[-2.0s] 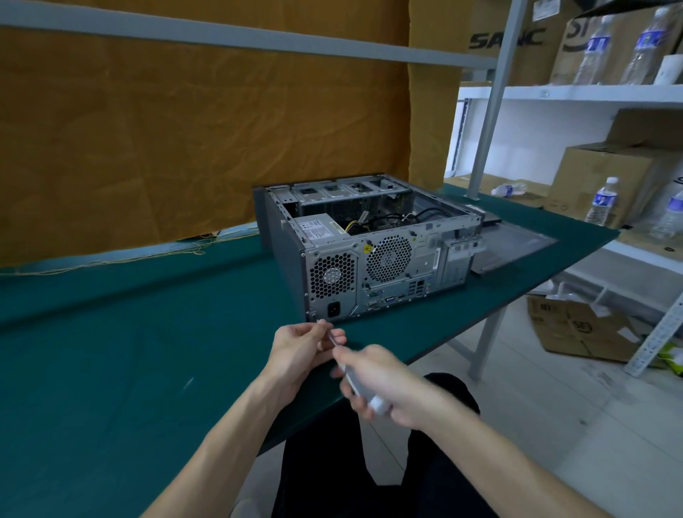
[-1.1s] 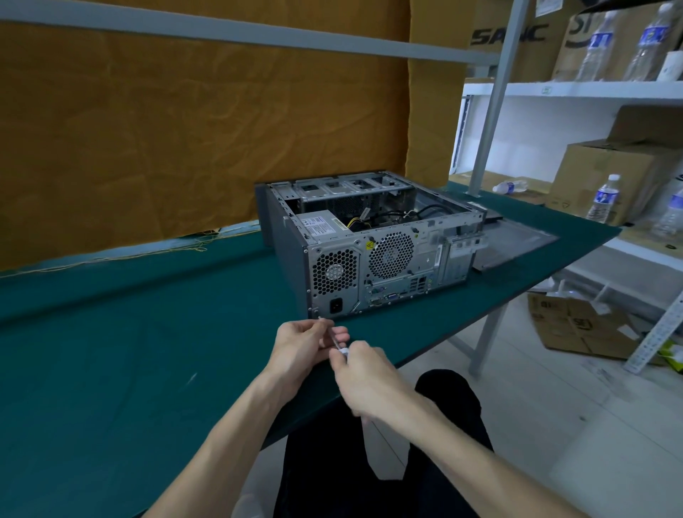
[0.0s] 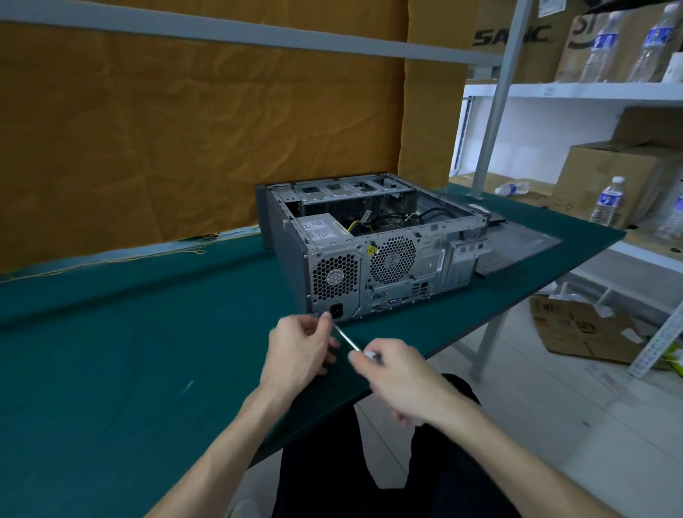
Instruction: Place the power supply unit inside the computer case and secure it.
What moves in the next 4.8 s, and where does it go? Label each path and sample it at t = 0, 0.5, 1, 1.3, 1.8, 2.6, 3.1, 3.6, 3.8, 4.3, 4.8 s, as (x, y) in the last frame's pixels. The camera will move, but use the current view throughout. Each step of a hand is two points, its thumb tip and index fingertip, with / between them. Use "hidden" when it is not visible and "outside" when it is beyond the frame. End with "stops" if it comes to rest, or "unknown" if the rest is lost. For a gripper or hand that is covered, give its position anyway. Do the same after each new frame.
gray and white screwdriver: (370, 356) (529, 238) (457, 224) (436, 223) (446, 211) (459, 175) (410, 268) (393, 319) (388, 328) (378, 327) (376, 314)
small metal screw: hidden hidden hidden hidden hidden (431, 155) (361, 213) (332, 267) (326, 279) (321, 277) (330, 262)
left hand: (326, 311)/(336, 334) (453, 192)/(451, 187) (439, 188)/(438, 197) (441, 186)/(440, 195) (440, 188)/(442, 188) (420, 157)/(423, 156) (359, 203)/(364, 207) (329, 256)/(337, 253) (322, 269)/(330, 268) (317, 267)/(325, 267) (333, 255)/(342, 258)
right hand: (354, 349)/(364, 374) (523, 227)/(519, 240) (452, 227)/(454, 231) (429, 229)/(437, 233) (431, 212)/(434, 216) (434, 155)/(420, 166) (395, 262)/(392, 257) (379, 319)/(373, 310) (373, 329)/(368, 323) (362, 325)/(357, 319) (360, 306)/(357, 305)

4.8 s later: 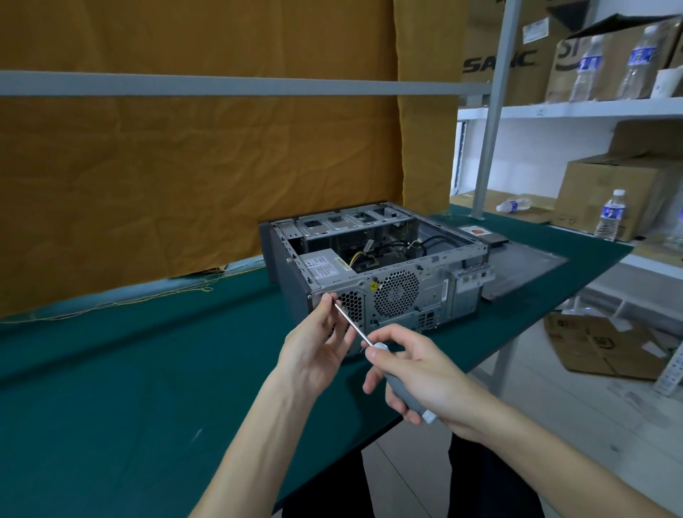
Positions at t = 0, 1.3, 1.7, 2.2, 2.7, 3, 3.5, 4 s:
gray and white screwdriver: (382, 355) (371, 353) (367, 362) (362, 359) (363, 355) (360, 359) (363, 361) (361, 347)
left hand: (337, 294)/(345, 297) (337, 300)/(354, 307) (342, 300)/(353, 311) (338, 304)/(353, 314) (337, 307)/(358, 312) (343, 302)/(352, 321) (341, 307)/(353, 316) (332, 303)/(343, 325)
right hand: (365, 347)/(363, 347) (351, 344)/(356, 354) (342, 338)/(342, 355) (352, 334)/(337, 361) (338, 327)/(333, 354) (343, 332)/(326, 366) (339, 334)/(335, 359) (345, 349)/(359, 364)

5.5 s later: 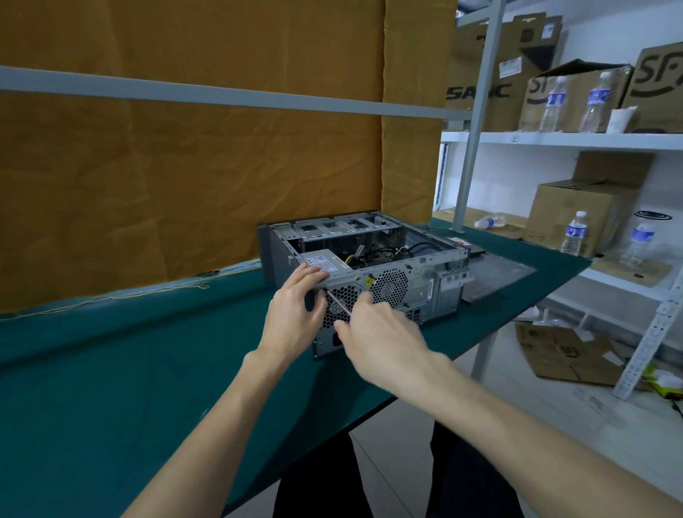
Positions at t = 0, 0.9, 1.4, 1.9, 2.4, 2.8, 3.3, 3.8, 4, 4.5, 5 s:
gray and white screwdriver: (348, 313) (349, 320) (361, 383) (351, 385) (340, 366) (340, 372) (488, 311) (475, 265) (451, 262) (422, 254) (444, 220)
left hand: (320, 291)/(327, 273) (317, 298)/(323, 269) (331, 349)/(332, 360) (329, 353)/(325, 355) (325, 350)/(335, 366) (323, 350)/(335, 366) (393, 252)/(398, 252) (435, 232)/(435, 234) (434, 230)/(435, 237) (424, 226)/(431, 226) (428, 209)/(430, 202)
right hand: (345, 319)/(362, 323) (342, 314)/(354, 338) (345, 379)/(360, 393) (340, 379)/(352, 393) (356, 388)/(349, 367) (345, 390)/(347, 382) (470, 304)/(475, 314) (470, 271)/(467, 273) (446, 267)/(446, 269) (417, 258)/(421, 262) (425, 209)/(424, 215)

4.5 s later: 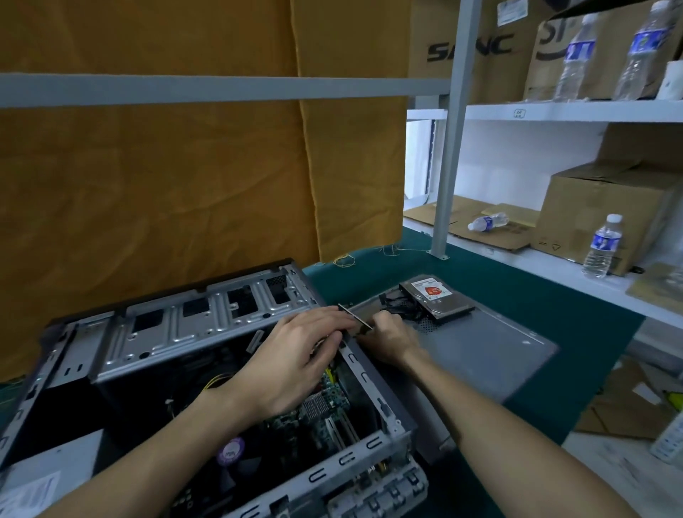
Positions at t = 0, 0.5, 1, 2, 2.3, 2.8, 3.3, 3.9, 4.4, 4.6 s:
gray and white screwdriver: (368, 328) (382, 307) (398, 408) hidden outside outside outside outside outside outside
small metal screw: hidden (350, 288) (337, 354) outside outside outside hidden hidden hidden hidden
left hand: (339, 329)/(358, 318) (339, 303)/(347, 282) (325, 350)/(336, 338) outside outside outside outside outside outside outside
right hand: (360, 336)/(368, 342) (346, 286)/(345, 298) (341, 347)/(308, 363) unknown

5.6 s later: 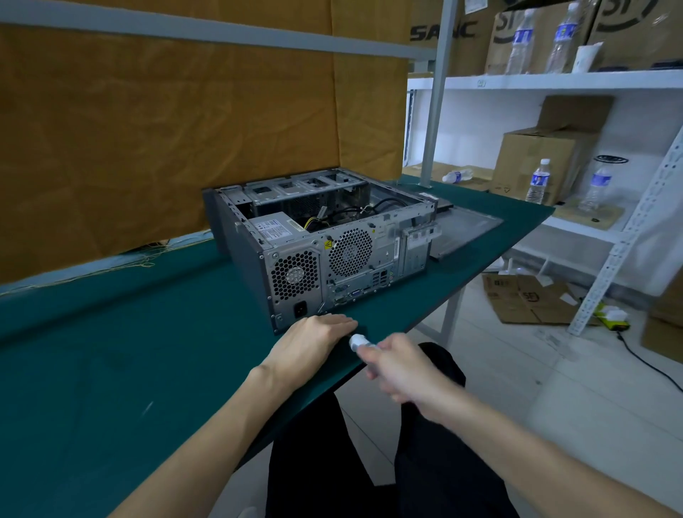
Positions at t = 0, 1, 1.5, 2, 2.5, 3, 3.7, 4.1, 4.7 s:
gray and white screwdriver: (361, 344) (362, 346) (362, 352) (364, 346) (357, 345) (359, 344) (360, 343) (365, 344) (476, 227)
left hand: (337, 337)/(354, 316) (339, 330)/(352, 315) (337, 331)/(353, 318) (322, 337)/(353, 315) (321, 338)/(352, 314) (318, 339)/(351, 314) (324, 335)/(350, 315) (323, 329)/(351, 313) (406, 187)/(410, 187)
right hand: (364, 340)/(372, 352) (364, 336)/(382, 347) (358, 339)/(366, 356) (361, 355)/(380, 348) (352, 338)/(369, 355) (352, 337)/(371, 350) (349, 340)/(368, 355) (355, 341)/(376, 356) (473, 221)/(469, 231)

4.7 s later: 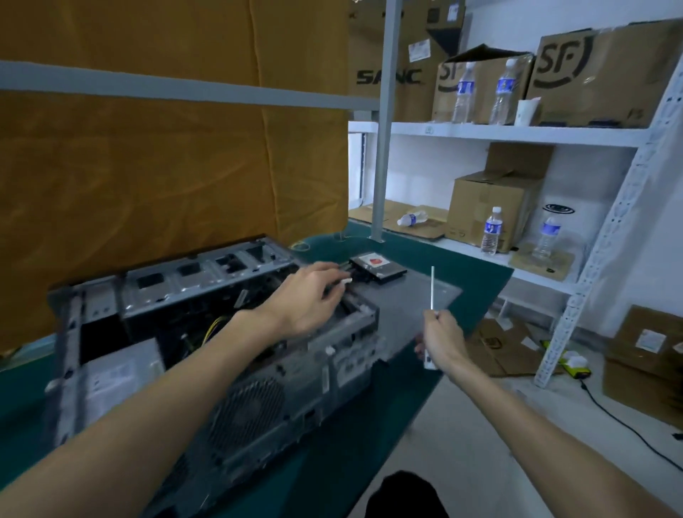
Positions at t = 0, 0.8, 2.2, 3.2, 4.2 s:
gray and white screwdriver: (431, 318) (329, 288) (346, 249) (242, 437) outside
small metal screw: hidden hidden (321, 250) (100, 474) outside
left hand: (340, 282)/(347, 277) (323, 263)/(335, 262) (309, 242)/(313, 236) (93, 466)/(99, 491) outside
right hand: (427, 312)/(423, 323) (324, 297)/(334, 298) (322, 249)/(317, 250) (179, 462)/(192, 452) outside

